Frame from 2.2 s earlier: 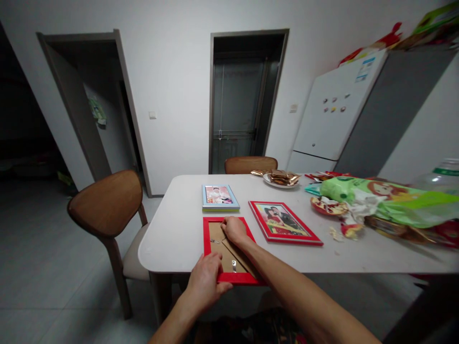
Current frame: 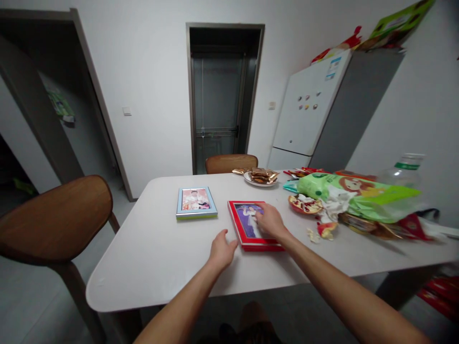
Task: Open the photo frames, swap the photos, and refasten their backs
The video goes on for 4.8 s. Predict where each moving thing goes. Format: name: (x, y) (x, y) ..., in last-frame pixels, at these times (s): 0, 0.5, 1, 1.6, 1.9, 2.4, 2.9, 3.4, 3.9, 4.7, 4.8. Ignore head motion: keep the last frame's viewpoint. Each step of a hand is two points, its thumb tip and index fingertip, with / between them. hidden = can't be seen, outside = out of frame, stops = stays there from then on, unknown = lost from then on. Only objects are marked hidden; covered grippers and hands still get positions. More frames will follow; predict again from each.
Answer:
light blue photo frame: (196, 201) (193, 205) (197, 214) (202, 262) (203, 264) (202, 265) (200, 266) (201, 265) (197, 266) stops
brown backing board with stand: hidden hidden hidden (192, 280) (192, 280) (190, 280) (188, 278) (189, 278) (179, 283) (184, 281) (185, 281)
left hand: (234, 239)/(227, 229) (187, 227)/(186, 228) (189, 249)/(187, 231) (205, 318)/(211, 287) (196, 320)/(195, 300) (195, 320)/(193, 300) (194, 319)/(196, 293) (195, 320)/(194, 294) (194, 317)/(193, 291) (192, 318)/(190, 302) (192, 317)/(191, 299)
right hand: (253, 211)/(251, 206) (193, 221)/(193, 217) (203, 220)/(198, 211) (223, 260)/(220, 250) (222, 260)/(220, 252) (211, 251)/(209, 245) (181, 261)/(180, 264) (195, 239)/(192, 234) (207, 295)/(195, 289) (200, 298)/(194, 268) (199, 293)/(194, 268)

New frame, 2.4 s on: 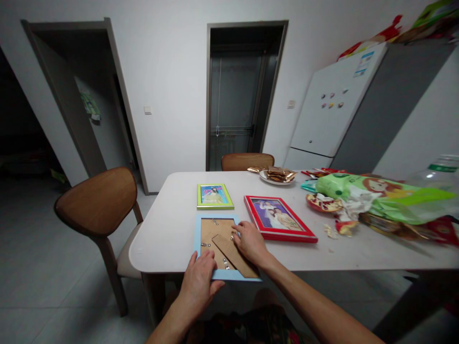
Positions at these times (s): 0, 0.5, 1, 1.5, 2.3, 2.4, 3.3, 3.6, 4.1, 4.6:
light blue photo frame: (223, 246) (221, 246) (221, 246) (218, 245) (219, 246) (221, 246) (221, 242) (221, 242) (223, 235) (226, 237)
brown backing board with stand: (223, 245) (220, 244) (221, 245) (217, 244) (219, 243) (220, 244) (179, 234) (171, 239) (161, 242) (161, 242)
pink photo with beige printed backing sheet: hidden hidden hidden hidden hidden hidden (223, 240) (223, 240) (224, 232) (207, 225)
left hand: (220, 284)/(218, 270) (219, 283)/(220, 264) (220, 284)/(219, 265) (219, 282)/(218, 263) (217, 283)/(216, 270) (217, 282)/(216, 268) (169, 240)/(169, 230) (160, 245)/(158, 235) (226, 259)/(218, 231) (206, 242)/(207, 219)
right hand: (232, 234)/(229, 229) (205, 240)/(204, 243) (216, 224)/(212, 221) (230, 266)/(220, 261) (224, 268)/(218, 246) (223, 265)/(217, 246) (229, 234)/(227, 226) (241, 240)/(241, 225) (240, 224)/(242, 207) (235, 223)/(240, 206)

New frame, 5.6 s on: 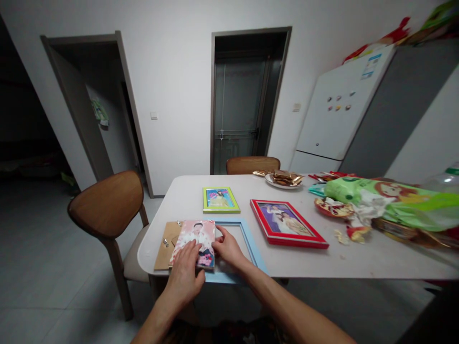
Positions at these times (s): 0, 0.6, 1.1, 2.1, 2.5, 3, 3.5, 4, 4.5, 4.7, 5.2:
brown backing board with stand: (171, 245) (171, 245) (171, 245) (171, 245) (175, 243) (188, 233) (231, 247) (233, 244) (228, 245) stops
pink photo with beige printed backing sheet: (195, 243) (205, 226) (223, 236) (227, 248) (233, 244) (233, 244) hidden hidden hidden hidden hidden
left hand: (197, 269)/(201, 245) (195, 237)/(196, 228) (201, 245)/(196, 230) (227, 280)/(227, 267) (175, 277)/(176, 254) (187, 260)/(187, 245) (231, 275)/(229, 263) (228, 286)/(227, 266) (224, 285)/(221, 271) stops
right hand: (214, 242)/(214, 224) (223, 234)/(225, 225) (236, 235)/(234, 222) (240, 244)/(238, 242) (196, 256)/(197, 246) (206, 251)/(201, 240) (251, 261)/(242, 252) (247, 259)/(239, 248) (244, 246)/(238, 240) (242, 238)/(240, 240) (243, 240)/(238, 239)

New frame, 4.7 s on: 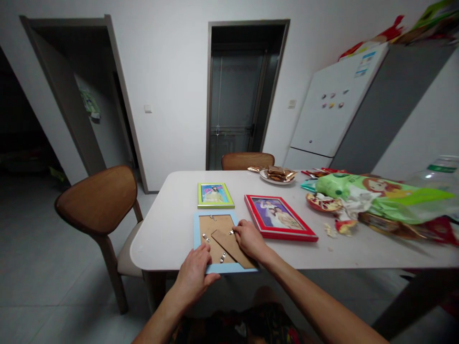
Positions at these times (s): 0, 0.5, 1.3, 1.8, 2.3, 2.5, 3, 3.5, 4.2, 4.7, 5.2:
light blue photo frame: (222, 241) (220, 242) (221, 242) (219, 242) (220, 244) (224, 248) (222, 250) (224, 249) (263, 200) (281, 213) (280, 213)
pink photo with beige printed backing sheet: hidden hidden hidden hidden hidden hidden hidden hidden (261, 200) (280, 211) (279, 212)
left hand: (217, 277)/(213, 265) (217, 277)/(214, 263) (216, 278)/(215, 258) (214, 278)/(213, 262) (215, 281)/(214, 260) (218, 290)/(215, 265) (216, 290)/(211, 258) (226, 290)/(230, 268) (251, 213)/(238, 199) (258, 223)/(255, 213) (223, 215)/(218, 206)
right hand: (236, 233)/(233, 235) (236, 235)/(232, 234) (207, 248)/(205, 246) (223, 260)/(218, 263) (221, 243)/(214, 241) (218, 225)/(216, 226) (217, 222)/(217, 222) (224, 212)/(224, 216) unknown

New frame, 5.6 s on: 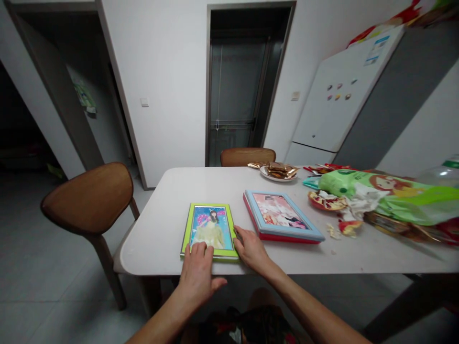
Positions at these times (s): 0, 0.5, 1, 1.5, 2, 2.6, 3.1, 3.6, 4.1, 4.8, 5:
lime green photo frame: (211, 229) (210, 220) (204, 235) (206, 243) (209, 241) (205, 241) (208, 243) stops
brown backing board with stand: hidden hidden (200, 238) (198, 249) (203, 247) (197, 247) (200, 248) (200, 246) (201, 246) stops
blue photo with white backing sheet: (211, 227) (207, 218) hidden hidden hidden hidden hidden hidden hidden hidden hidden
left hand: (221, 275)/(215, 250) (205, 251)/(200, 233) (194, 261)/(194, 257) (203, 276)/(206, 281) (217, 280)/(218, 262) (197, 275)/(194, 262) (198, 279)/(196, 270) (200, 277)/(197, 270) stops
right hand: (236, 239)/(233, 226) (231, 233)/(225, 220) (212, 256)/(205, 243) (218, 264)/(210, 245) (231, 245)/(224, 237) (204, 261)/(200, 262) (192, 237)/(192, 237) (205, 221)/(207, 221) (203, 219)/(205, 219) (229, 233)/(224, 232) (226, 230)/(222, 230)

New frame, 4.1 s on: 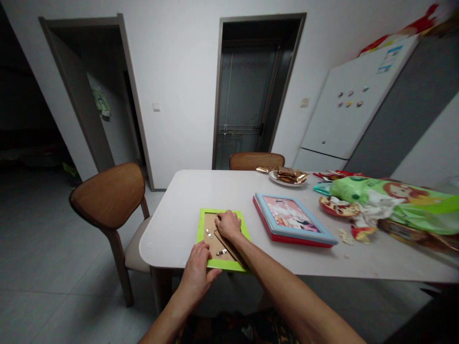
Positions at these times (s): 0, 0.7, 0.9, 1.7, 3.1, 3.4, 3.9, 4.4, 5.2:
lime green photo frame: (224, 238) (226, 238) (226, 239) (231, 246) (232, 232) (233, 237) stops
brown backing board with stand: (223, 237) (227, 239) (227, 239) (220, 224) (172, 234) stops
blue photo with white backing sheet: hidden hidden hidden hidden (208, 211) (194, 232) (199, 240) (200, 238) (215, 225)
left hand: (217, 270)/(214, 263) (217, 270)/(214, 263) (217, 269)/(215, 261) (201, 231)/(198, 221) (197, 226)/(197, 209) (174, 231)/(170, 219) (177, 250)/(177, 242) (195, 266)/(199, 245) (204, 230)/(199, 221)
right hand: (216, 218)/(217, 218) (242, 232)/(236, 231) (239, 229)/(235, 229) (223, 229)/(221, 221) (247, 226)/(251, 210) (254, 235)/(254, 222) (252, 238)/(251, 227) unknown

